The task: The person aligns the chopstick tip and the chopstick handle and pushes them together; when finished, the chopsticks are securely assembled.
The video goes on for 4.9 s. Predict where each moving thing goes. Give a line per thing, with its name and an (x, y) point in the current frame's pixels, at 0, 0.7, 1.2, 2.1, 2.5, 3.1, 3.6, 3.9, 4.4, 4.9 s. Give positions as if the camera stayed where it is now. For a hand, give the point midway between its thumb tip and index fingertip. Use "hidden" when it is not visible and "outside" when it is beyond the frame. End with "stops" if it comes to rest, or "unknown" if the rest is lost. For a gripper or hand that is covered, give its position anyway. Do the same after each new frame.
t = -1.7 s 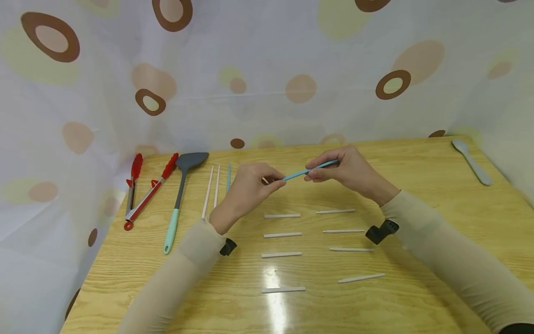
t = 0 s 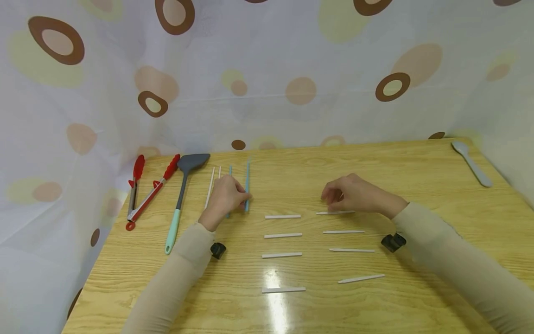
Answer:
white chopstick handle: (283, 217) (283, 217) (283, 217) (283, 217) (283, 217) (284, 217) (284, 216) (285, 217) (283, 214) (285, 195)
white chopstick tip: (335, 212) (335, 212) (335, 212) (335, 212) (335, 212) (331, 213) (332, 214) (331, 214) (330, 210) (332, 200)
left hand: (257, 196) (251, 201) (250, 200) (264, 202) (287, 214) (291, 216) (293, 217) (293, 216) (290, 211) (293, 195)

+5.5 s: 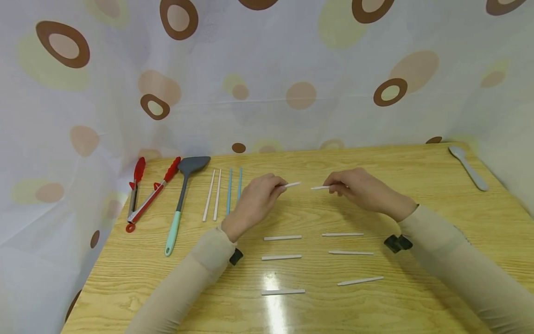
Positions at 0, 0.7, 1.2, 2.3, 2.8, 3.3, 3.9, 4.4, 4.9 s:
white chopstick handle: (284, 186) (286, 182) (286, 183) (285, 183) (287, 185) (289, 188) (277, 191) (266, 192) (255, 202)
white chopstick tip: (330, 186) (327, 177) (326, 177) (324, 177) (325, 180) (321, 180) (295, 157) (266, 159) (255, 174)
left hand: (293, 188) (295, 183) (297, 183) (297, 184) (298, 187) (296, 190) (287, 190) (274, 188) (264, 199)
right hand: (332, 188) (328, 180) (326, 180) (324, 180) (324, 182) (318, 184) (322, 166) (325, 204) (336, 228)

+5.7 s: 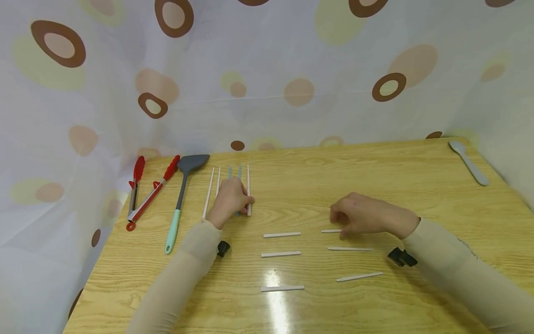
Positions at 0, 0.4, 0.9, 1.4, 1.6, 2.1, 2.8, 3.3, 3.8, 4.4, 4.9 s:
white chopstick handle: (282, 235) (282, 235) (282, 235) (282, 235) (282, 235) (285, 235) (281, 220) (285, 196) (281, 186) (282, 191) (280, 190)
white chopstick tip: (339, 231) (339, 231) (340, 229) (339, 230) (339, 230) (340, 231) (338, 219) (327, 194) (329, 182) (329, 186) (324, 186)
left hand: (259, 200) (258, 202) (258, 202) (288, 220) (290, 234) (289, 233) (288, 217) (294, 197) (289, 187) (292, 192) (289, 192)
right hand: (339, 228) (343, 229) (344, 229) (344, 229) (344, 229) (345, 229) (341, 217) (331, 196) (334, 185) (334, 188) (329, 188)

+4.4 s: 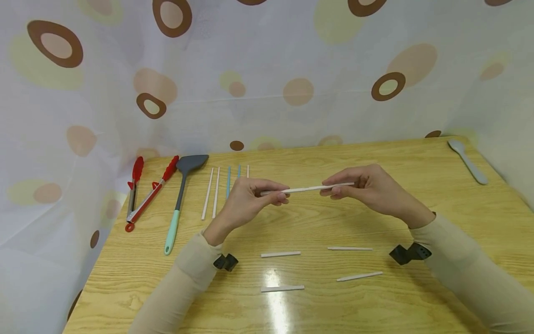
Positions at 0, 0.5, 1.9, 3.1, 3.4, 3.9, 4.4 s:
white chopstick handle: (281, 191) (280, 191) (285, 194) (277, 204) (274, 203) (269, 204) (264, 202)
white chopstick tip: (329, 186) (325, 187) (323, 188) (280, 167) (273, 168) (268, 174) (262, 175)
left hand: (292, 192) (289, 192) (295, 196) (286, 196) (282, 194) (277, 197) (273, 197)
right hand: (334, 188) (328, 188) (320, 189) (319, 195) (334, 231) (347, 246) (347, 247)

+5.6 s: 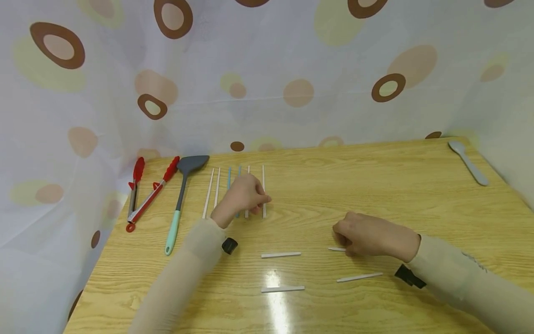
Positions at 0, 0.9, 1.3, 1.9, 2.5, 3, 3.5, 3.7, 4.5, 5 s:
white chopstick handle: (281, 255) (283, 256) (284, 257) (283, 257) (289, 228) (282, 205) (280, 188) stops
white chopstick tip: (343, 250) (345, 249) (345, 250) (345, 251) (341, 234) (339, 211) (330, 184) (326, 183) stops
left hand: (275, 201) (288, 257) (287, 255) (287, 256) (295, 228) (291, 205) (290, 189) stops
right hand: (348, 246) (353, 247) (352, 249) (352, 249) (343, 231) (339, 210) (332, 186) (329, 184) stops

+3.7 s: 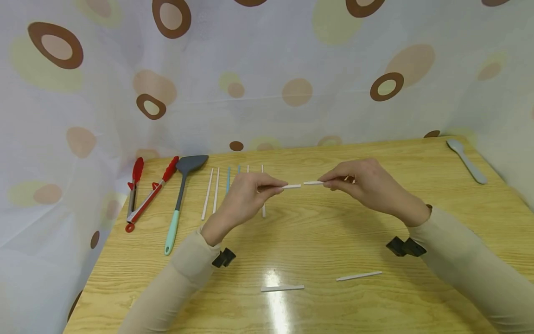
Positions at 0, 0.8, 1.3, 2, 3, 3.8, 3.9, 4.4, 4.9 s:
white chopstick handle: (281, 187) (278, 187) (278, 186) (279, 185) (289, 196) (295, 207) (291, 204) (285, 201) (284, 205)
white chopstick tip: (325, 183) (326, 180) (325, 181) (326, 179) (328, 182) (299, 165) (291, 165) (283, 168) (280, 173)
left hand: (290, 187) (290, 186) (290, 186) (291, 185) (298, 198) (302, 201) (298, 198) (291, 196) (291, 200)
right hand: (328, 184) (325, 182) (325, 182) (324, 181) (325, 183) (314, 176) (314, 191) (326, 231) (350, 272)

